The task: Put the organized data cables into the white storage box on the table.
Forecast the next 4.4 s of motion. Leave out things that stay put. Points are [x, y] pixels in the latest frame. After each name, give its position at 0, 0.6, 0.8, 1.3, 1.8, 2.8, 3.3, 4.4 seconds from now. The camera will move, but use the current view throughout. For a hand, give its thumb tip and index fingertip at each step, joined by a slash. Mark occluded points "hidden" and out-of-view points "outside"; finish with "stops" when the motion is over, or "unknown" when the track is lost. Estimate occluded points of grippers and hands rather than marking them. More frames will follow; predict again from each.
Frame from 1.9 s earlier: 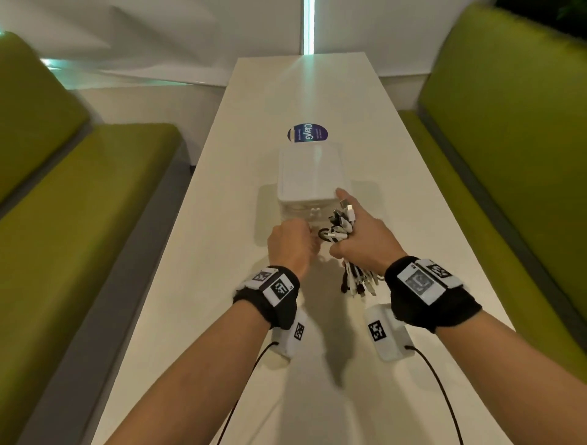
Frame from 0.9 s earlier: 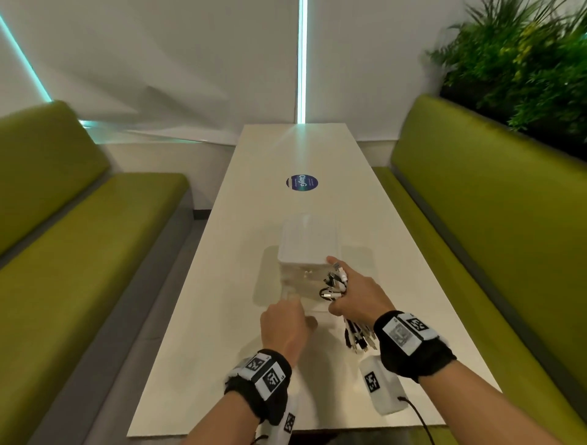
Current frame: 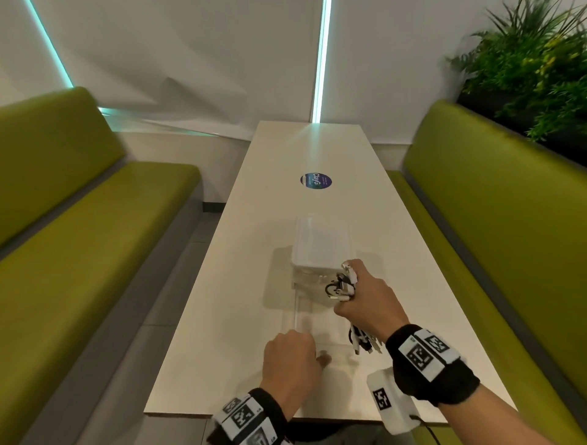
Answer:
bundle of black and white data cables: [349, 299] [321, 298] [327, 296] [322, 295] [316, 292] [313, 302] [326, 328] [320, 299]
clear plastic drawer: [319, 319] [312, 314] [310, 312] [310, 313] [307, 311] [303, 312] [309, 306] [309, 306]
left hand: [330, 345]/[309, 352] [311, 330]/[316, 329] [310, 331]/[314, 331] [309, 329]/[315, 328] [312, 329]/[315, 327] [314, 333]/[316, 333] [308, 295]/[314, 296] [296, 311]/[314, 278]
right hand: [342, 305]/[340, 269] [326, 305]/[330, 290] [326, 303]/[328, 292] [327, 302]/[335, 290] [324, 303]/[330, 290] [314, 310]/[334, 287] [307, 313]/[328, 284] [312, 294]/[335, 288]

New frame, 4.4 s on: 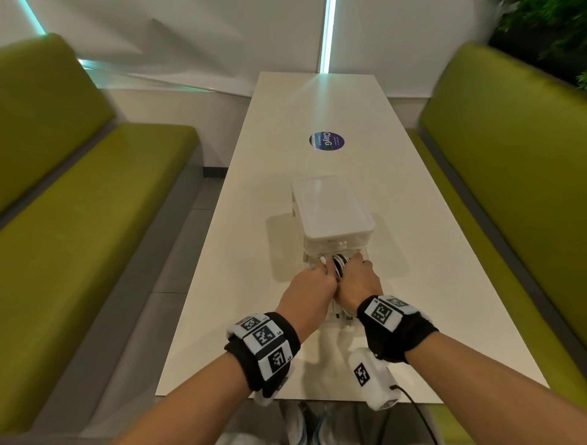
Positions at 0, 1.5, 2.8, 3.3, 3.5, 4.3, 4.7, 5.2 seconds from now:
white storage box: [331, 216] [331, 216] [339, 208] stops
left hand: [313, 289]/[331, 253] [322, 294]/[342, 259] [320, 244]/[336, 204] [320, 242]/[337, 205] stops
right hand: [329, 270]/[353, 263] [334, 289]/[360, 262] [335, 287]/[361, 248] [339, 282]/[358, 252] [339, 279]/[358, 256] [332, 274]/[353, 260] [349, 272]/[365, 252] [340, 312]/[356, 256]

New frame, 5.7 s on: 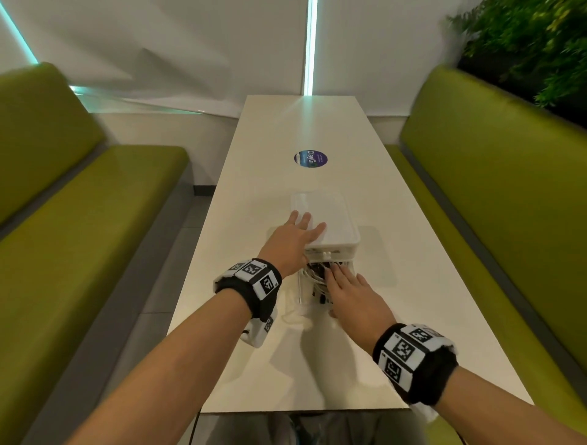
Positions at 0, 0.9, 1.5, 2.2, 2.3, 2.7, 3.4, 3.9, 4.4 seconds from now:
clear plastic drawer: [319, 292] [318, 285] [319, 282] [327, 283] [326, 281] [326, 279] [325, 274] [324, 273] [326, 283]
white storage box: [324, 226] [324, 226] [325, 228] [323, 230] [322, 229] [323, 230] [323, 230] [323, 232] [325, 243]
left hand: [302, 252]/[324, 220] [302, 252]/[323, 221] [306, 254]/[324, 223] [312, 292]/[327, 231] [310, 285]/[326, 231] [309, 267]/[325, 231] [300, 268]/[324, 230] [302, 267]/[325, 229] [285, 333]/[283, 293]
right hand: [333, 306]/[330, 264] [343, 315]/[336, 283] [346, 315]/[332, 285] [338, 286]/[339, 235] [339, 282]/[340, 236] [332, 274]/[338, 238] [338, 273]/[340, 240] [345, 274]/[340, 244] [358, 324]/[368, 282]

